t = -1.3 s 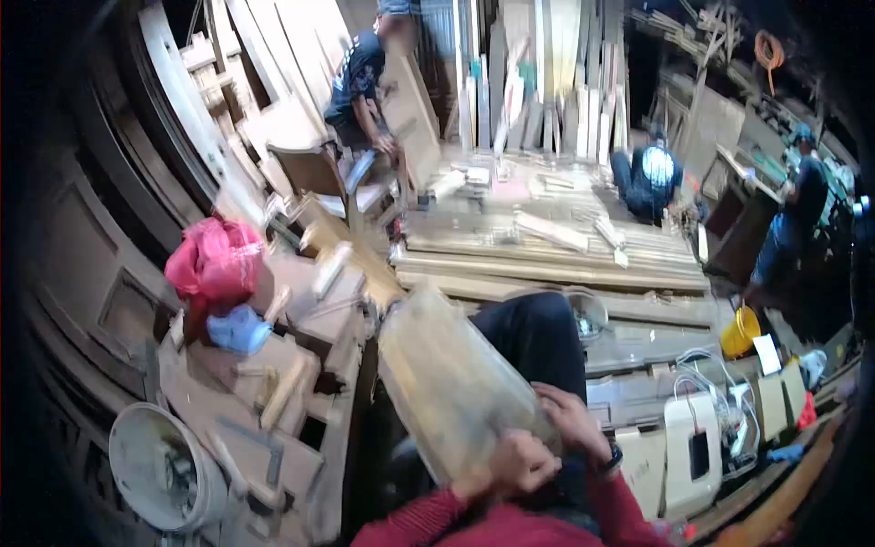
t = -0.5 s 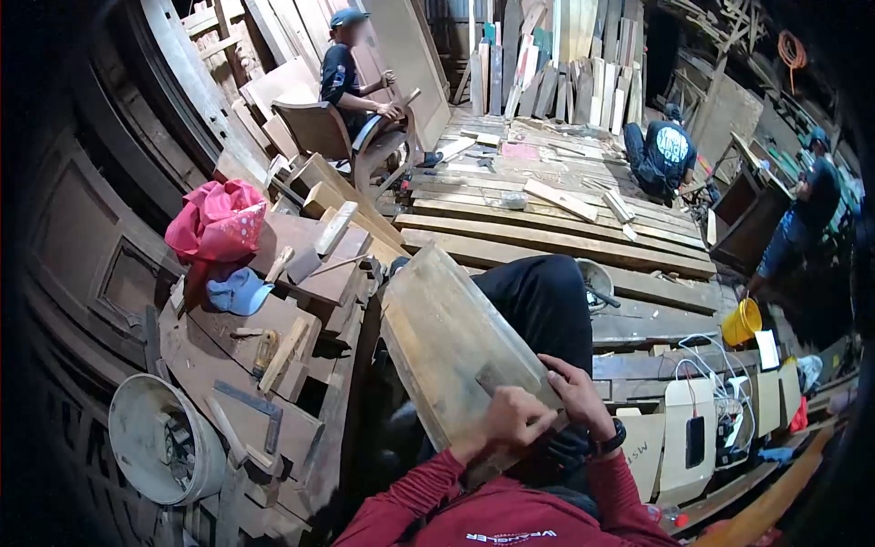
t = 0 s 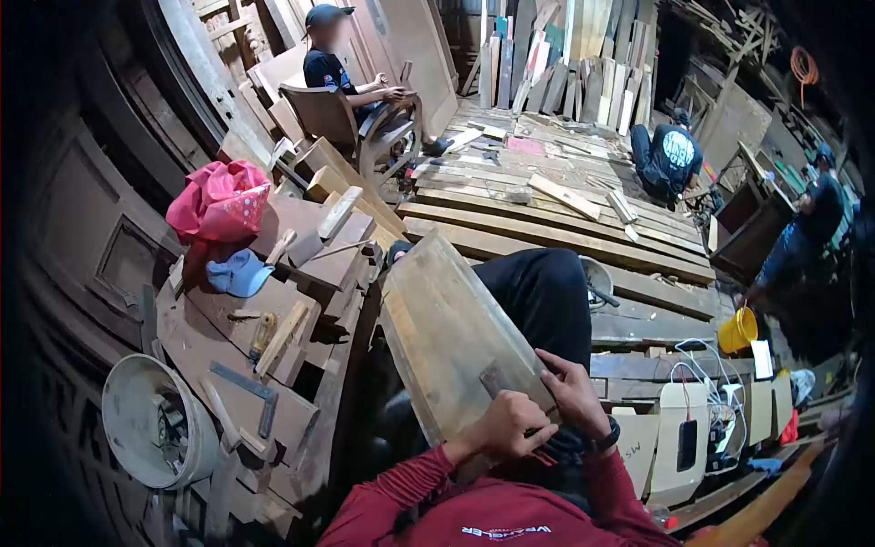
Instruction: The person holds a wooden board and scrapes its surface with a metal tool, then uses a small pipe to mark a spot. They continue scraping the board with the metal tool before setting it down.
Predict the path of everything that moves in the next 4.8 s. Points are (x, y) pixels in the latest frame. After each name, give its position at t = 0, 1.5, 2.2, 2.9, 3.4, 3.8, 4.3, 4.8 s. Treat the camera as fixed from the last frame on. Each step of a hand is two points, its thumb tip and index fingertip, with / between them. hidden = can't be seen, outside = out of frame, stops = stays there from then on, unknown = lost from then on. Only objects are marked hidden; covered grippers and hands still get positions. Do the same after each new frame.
flat metal scraper blade: (498, 382) (492, 365) (506, 360) (505, 362) (504, 361) (498, 359) (499, 351) (492, 333)
left hand: (551, 431)/(535, 432) (541, 410)/(525, 411) (544, 409)/(529, 410) (542, 408)/(530, 409) (538, 411)/(528, 412) (535, 396)/(522, 401) (539, 395)/(529, 398) (540, 374)/(530, 376)

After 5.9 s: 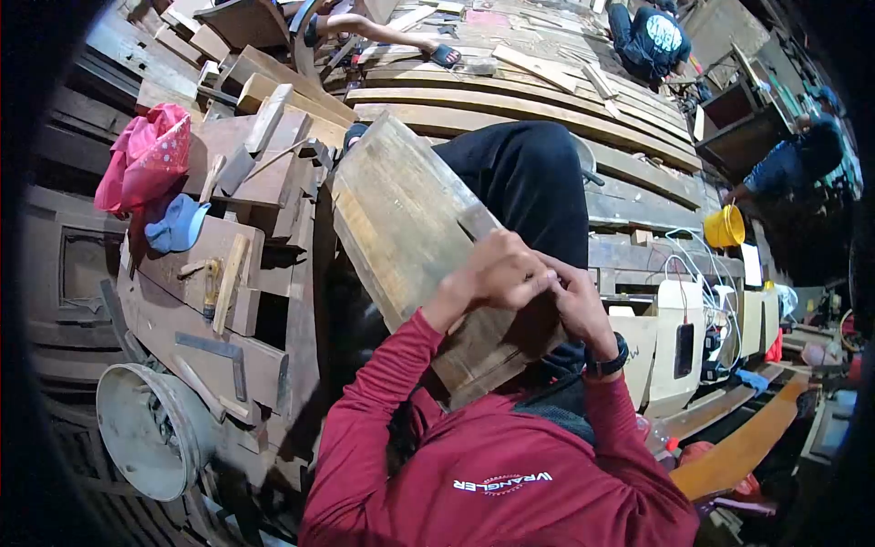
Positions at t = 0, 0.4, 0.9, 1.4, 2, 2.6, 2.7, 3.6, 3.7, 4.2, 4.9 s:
beveled wooden board: (432, 243) (430, 242) (433, 244) (434, 241) (431, 240) (410, 233) (406, 241) (438, 269) (441, 267) (451, 267) (454, 260)
flat metal scraper blade: (480, 224) (475, 223) (481, 244) (467, 214) (474, 233) (461, 255) (466, 272) (492, 304) (495, 304) (517, 285) (536, 307)
left hand: (547, 278)/(536, 278) (550, 273)/(539, 274) (541, 306)/(525, 305) (529, 259)/(522, 260) (550, 288)/(535, 288) (542, 314)/(531, 274) (528, 346)/(526, 291) (361, 278)/(378, 265) (366, 279)/(385, 267) (377, 284)/(385, 272) (377, 283)/(395, 268)
right hand: (541, 276)/(532, 252) (541, 275)/(533, 250) (539, 276)/(530, 255) (538, 274)/(532, 250) (540, 281)/(528, 253) (511, 319)/(527, 246) (493, 351)/(522, 258) (530, 347)/(518, 327) (533, 344)/(520, 324) (554, 322)/(543, 307) (567, 339)/(563, 317)

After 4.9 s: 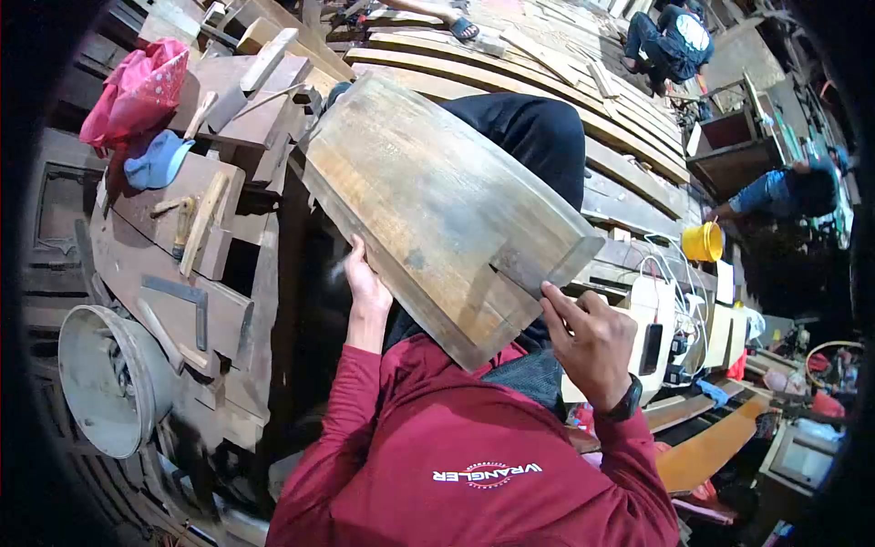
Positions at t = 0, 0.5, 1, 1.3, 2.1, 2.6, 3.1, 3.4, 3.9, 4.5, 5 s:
beveled wooden board: (440, 216) (422, 214) (415, 219) (413, 219) (410, 194) (421, 189) (441, 175) (444, 177) (449, 173) (479, 200) (458, 222)
flat metal scraper blade: (522, 272) (496, 251) (481, 245) (476, 239) (487, 228) (488, 217) (513, 215) (515, 217) (513, 215) (521, 228) (508, 245)
left hand: (355, 235)/(375, 222) (355, 244)/(374, 230) (352, 251)/(371, 239) (350, 249)/(369, 236) (346, 332)/(351, 338) (387, 471)/(392, 468) (380, 464)/(382, 462) (377, 460)/(378, 460) (367, 442)/(369, 443) (353, 437)/(353, 437) (329, 253)/(338, 248)
right hand: (550, 308)/(548, 285) (528, 284)/(524, 266) (509, 276)/(505, 260) (508, 277)/(504, 260) (522, 250)/(512, 236) (529, 240)/(514, 222) (553, 235)/(538, 213) (556, 234)/(540, 214) (555, 236)/(539, 215) (551, 249)/(542, 234) (537, 270)/(530, 254)

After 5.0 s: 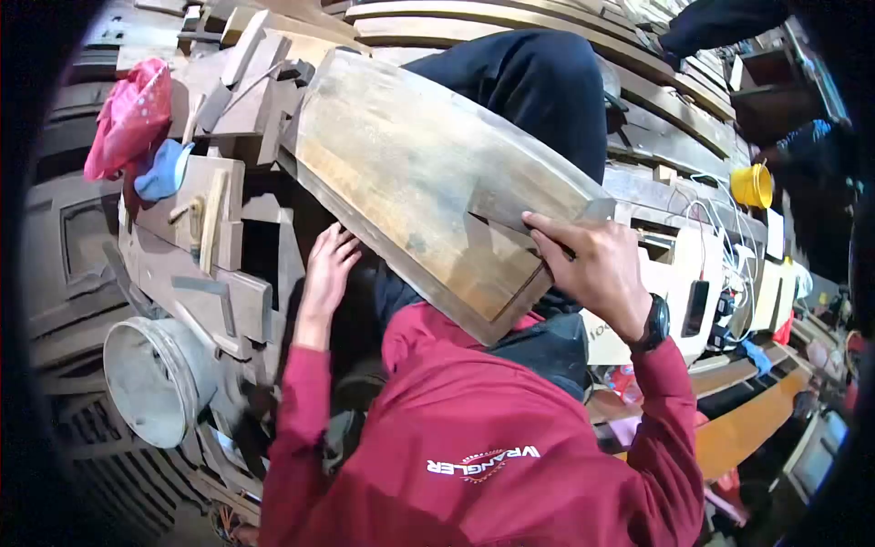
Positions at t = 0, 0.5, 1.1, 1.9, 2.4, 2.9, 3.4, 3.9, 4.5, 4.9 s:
beveled wooden board: (440, 189) (414, 187) (407, 188) (412, 182) (420, 181) (398, 184) (399, 194) stops
flat metal scraper blade: (505, 209) (485, 243) (462, 227) (456, 210) (454, 199) (447, 225) (442, 253) (446, 258) (447, 250) (435, 245)
left hand: (330, 229)/(342, 220) (341, 213)/(360, 200) (342, 216)/(356, 202) (340, 215)/(353, 204) (344, 216)/(356, 204) (341, 217)/(353, 204) (346, 222)/(359, 210) (340, 219)/(355, 203) stops
right hand: (541, 238)/(533, 218) (515, 283)/(509, 259) (493, 252)/(488, 230) (484, 241)/(483, 219) (482, 234)/(483, 217) (480, 258)/(479, 240) (469, 281)/(466, 261) (475, 290)/(473, 270) (474, 281)/(469, 263) (464, 275)/(460, 254)

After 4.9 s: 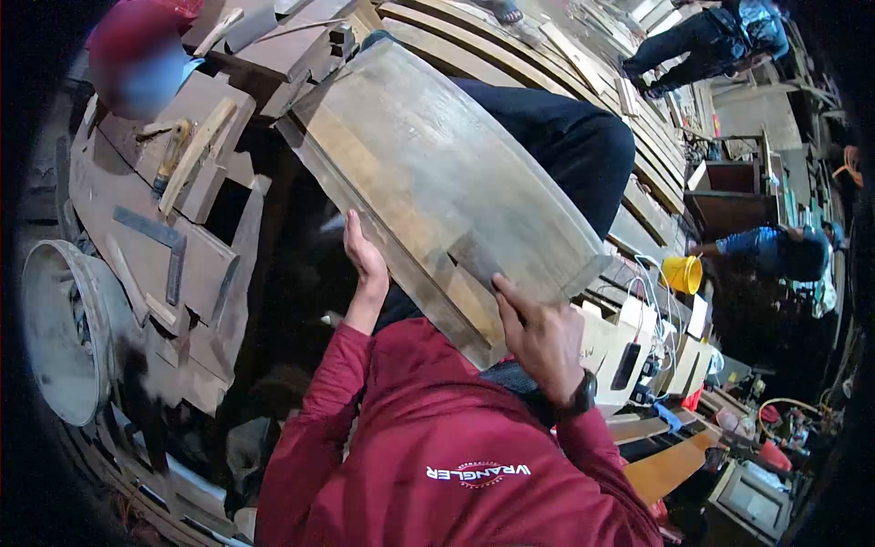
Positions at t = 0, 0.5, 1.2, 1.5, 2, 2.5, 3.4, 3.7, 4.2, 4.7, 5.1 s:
flat metal scraper blade: (480, 264) (466, 257) (479, 244) (472, 233) (466, 252) (454, 264) (447, 286) (442, 282) (442, 291) (460, 310) (472, 329)
right hand: (503, 299)/(501, 279) (494, 302)/(492, 280) (506, 280)/(504, 261) (496, 273)/(494, 251) (497, 298)/(491, 279) (478, 306)/(473, 284) (469, 329)/(462, 298) (467, 326)/(458, 295) (473, 338)/(459, 305) (497, 360)/(476, 329) (508, 374)/(486, 346)

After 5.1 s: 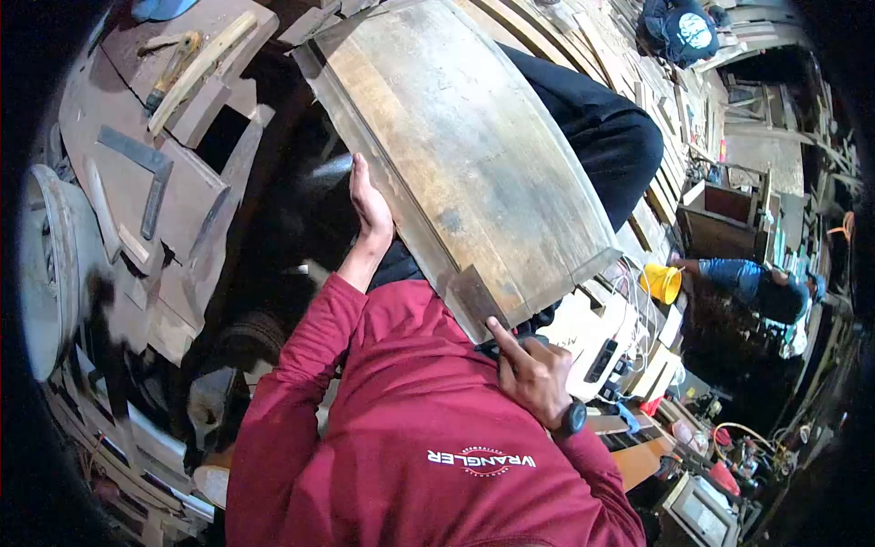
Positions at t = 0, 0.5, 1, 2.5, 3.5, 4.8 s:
right hand: (508, 354)/(492, 321) (513, 363)/(502, 332) (511, 357)/(502, 324) (504, 338)/(490, 301) (501, 344)/(486, 308) (521, 362)/(502, 326)

